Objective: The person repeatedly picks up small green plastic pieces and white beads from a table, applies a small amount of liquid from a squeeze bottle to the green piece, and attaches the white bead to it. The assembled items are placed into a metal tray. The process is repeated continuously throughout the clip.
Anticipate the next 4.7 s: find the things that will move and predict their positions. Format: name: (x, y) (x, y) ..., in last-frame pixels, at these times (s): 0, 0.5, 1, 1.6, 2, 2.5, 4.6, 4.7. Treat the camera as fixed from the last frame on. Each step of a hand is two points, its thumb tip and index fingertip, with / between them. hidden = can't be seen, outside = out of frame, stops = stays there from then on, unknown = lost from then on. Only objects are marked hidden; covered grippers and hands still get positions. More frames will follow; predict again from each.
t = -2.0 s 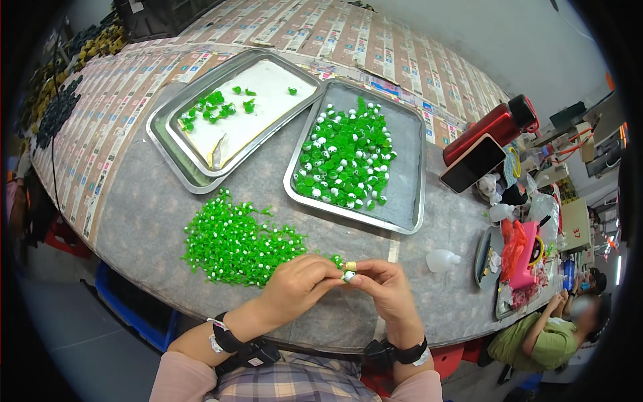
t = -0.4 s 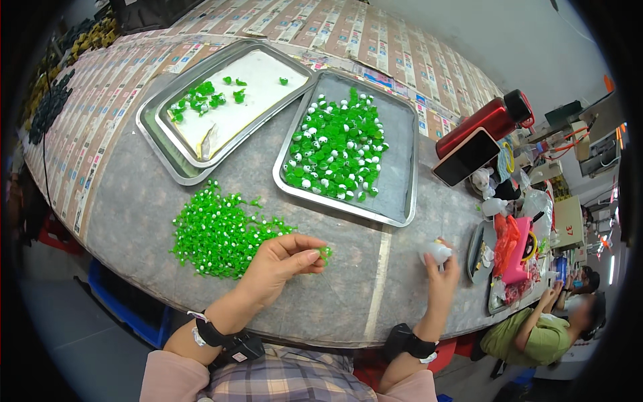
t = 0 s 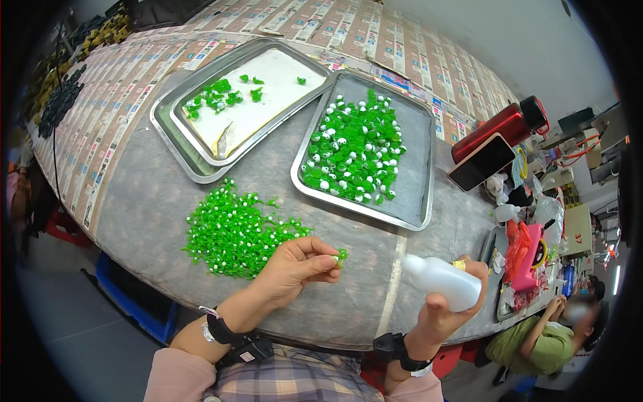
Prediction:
translucent white squeeze bottle: (444, 282) (407, 285) (409, 279) (407, 284) (462, 247) (448, 257) stops
small green plastic sprig: (341, 257) (339, 258) (340, 257) (339, 258) (337, 258) (338, 258) (345, 273) (345, 273)
left hand: (329, 259)/(334, 256) (330, 260)/(332, 257) (328, 259)/(332, 258) (330, 263)/(331, 255) (327, 258)/(330, 251) (325, 256)/(327, 250) (339, 278)/(338, 270) (339, 279)/(338, 271)
right hand: (423, 306)/(458, 268) (379, 301)/(423, 271) (399, 296)/(427, 268) (395, 300)/(424, 272) (457, 254)/(471, 239) (464, 251)/(478, 242) (357, 276)/(353, 261) (358, 277)/(353, 262)

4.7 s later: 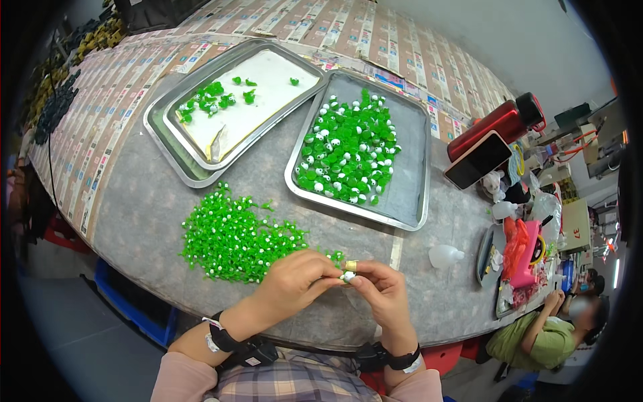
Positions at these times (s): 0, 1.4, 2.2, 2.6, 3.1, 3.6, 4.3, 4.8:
translucent white squeeze bottle: (444, 256) (444, 256) (440, 286) (408, 295) (413, 293) (410, 295) (452, 249) (446, 255)
white bead with green base: (349, 276) (286, 143) stops
small green plastic sprig: hidden (342, 276) (339, 266) stops
left hand: (336, 281)/(334, 274) (336, 277)/(341, 271) (328, 268)/(329, 264) (327, 268)/(331, 266) (328, 268)/(332, 268) (329, 272)/(330, 263) (327, 264)/(328, 257) (327, 264)/(328, 257)
right hand: (355, 279)/(349, 264) (403, 274)/(404, 272) (438, 306)/(456, 272) (398, 316)/(424, 281) (404, 310)/(429, 278) (403, 311)/(427, 280) (446, 253)/(458, 238) (388, 201)/(395, 197)

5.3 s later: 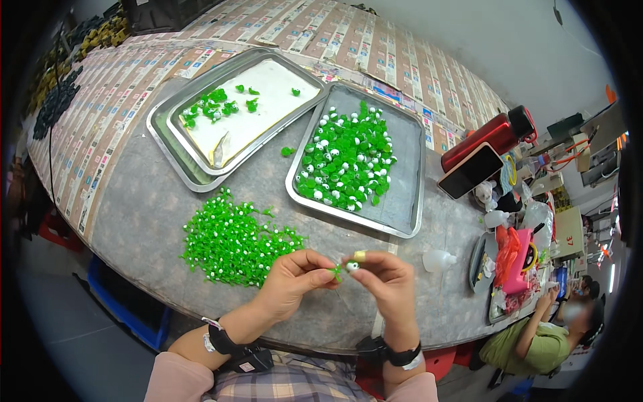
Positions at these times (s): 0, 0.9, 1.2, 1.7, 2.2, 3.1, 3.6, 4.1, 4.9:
pile of small green plastic pieces: (234, 244) (234, 244) (234, 244) (234, 244) (234, 244) (234, 244) (254, 233) (268, 234) (268, 234)
small green plastic sprig: (337, 270) (339, 278) (342, 286) hidden hidden hidden hidden hidden hidden
white bead with green base: (353, 266) (346, 279) (349, 285) hidden hidden hidden hidden hidden hidden
left hand: (328, 271)/(332, 267) (334, 283)/(334, 276) (338, 290)/(337, 284) (268, 131)/(266, 110) (272, 122)/(257, 81) (232, 298)/(208, 238) (282, 276)/(271, 222) (303, 262)/(301, 229) (340, 269)/(351, 270)
right hand: (355, 272)/(356, 257) (350, 283)/(352, 268) (352, 287)/(350, 275) (360, 258)/(363, 234) (348, 263)/(350, 247) (299, 300)/(304, 248) (291, 279)/(293, 244) (367, 261)/(371, 252) (367, 279)/(374, 274)

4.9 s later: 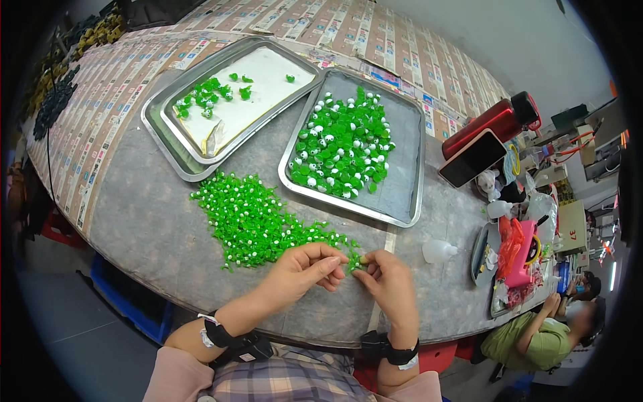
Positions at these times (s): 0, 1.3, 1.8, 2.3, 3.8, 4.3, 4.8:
translucent white squeeze bottle: (438, 251) (438, 251) (451, 250) (416, 286) (408, 286) (460, 244) (438, 252)
small green plastic sprig: (353, 261) (348, 271) (341, 270) (336, 265) (337, 264) (333, 259) (334, 258)
left hand: (333, 259)/(344, 260) (337, 273)/(346, 267) (328, 267)/(332, 262) (326, 262)/(330, 259) (327, 266)/(328, 258) (322, 260)/(324, 253) (321, 260)/(323, 255)
right hand: (363, 270)/(370, 264) (458, 275)/(470, 271) (443, 253)/(451, 239) (406, 310)/(433, 271) (405, 301)/(422, 273) (456, 248)/(466, 237) (436, 229)/(455, 215)

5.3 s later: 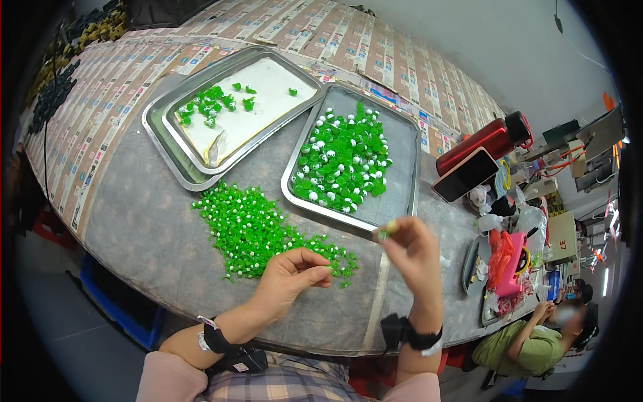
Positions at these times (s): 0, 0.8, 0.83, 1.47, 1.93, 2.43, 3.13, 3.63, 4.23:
translucent white squeeze bottle: (436, 265) (436, 265) (436, 265) (436, 265) (436, 265) (436, 265) (427, 287) (399, 293) (404, 289)
white bead with green base: (384, 233) (345, 277) (346, 278) (318, 234) hidden hidden hidden hidden hidden
small green plastic sprig: hidden hidden hidden hidden (360, 262) (343, 286) (333, 273) stops
left hand: (324, 269)/(326, 264) (332, 280)/(333, 273) (333, 282)/(334, 275) (304, 240)/(306, 236) (306, 237)/(315, 223) (333, 287)/(340, 279) (323, 272)/(328, 268) stops
right hand: (384, 240)/(387, 228) (348, 283)/(350, 269) (350, 284)/(351, 269) (376, 272)/(378, 259) (362, 271)/(367, 263) (435, 277)/(450, 268) (420, 306)/(439, 274) (379, 309)/(414, 279) (396, 305)/(420, 276)

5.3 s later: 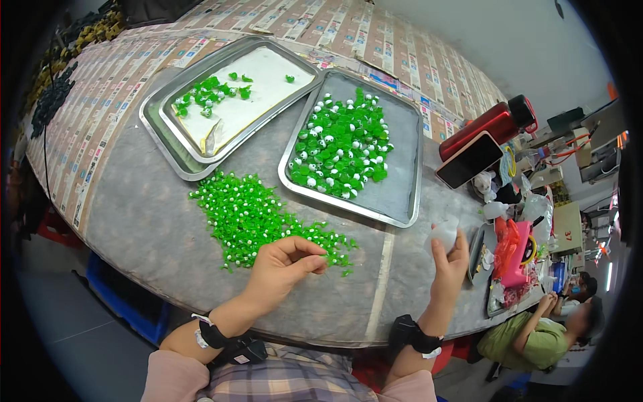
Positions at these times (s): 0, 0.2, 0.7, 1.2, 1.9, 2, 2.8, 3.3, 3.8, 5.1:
translucent white squeeze bottle: (444, 236) (436, 244) (435, 245) (435, 246) (435, 246) (435, 246) (435, 246) (435, 246) (435, 246) (392, 284)
white bead with green base: hidden hidden (378, 175) (348, 262) (341, 260) (336, 260) (310, 215) hidden hidden hidden
small green plastic sprig: hidden hidden hidden hidden hidden hidden (348, 273) (347, 273) (325, 255) hidden
left hand: (320, 260)/(323, 253) (320, 259)/(323, 253) (321, 258)/(323, 253) (320, 259)/(325, 256) (321, 257)/(325, 254) (321, 261)/(324, 259) (297, 223)/(297, 225) (308, 246)/(314, 227) (315, 253)/(322, 247) unknown
right hand: (440, 242)/(451, 228) (435, 245)/(449, 233) (379, 182)/(388, 176) (352, 270)/(355, 254) (344, 267)/(350, 253) (340, 267)/(345, 254) (380, 257)/(384, 245) (352, 276)/(356, 267) (462, 261)/(477, 257) (355, 299)/(404, 266)

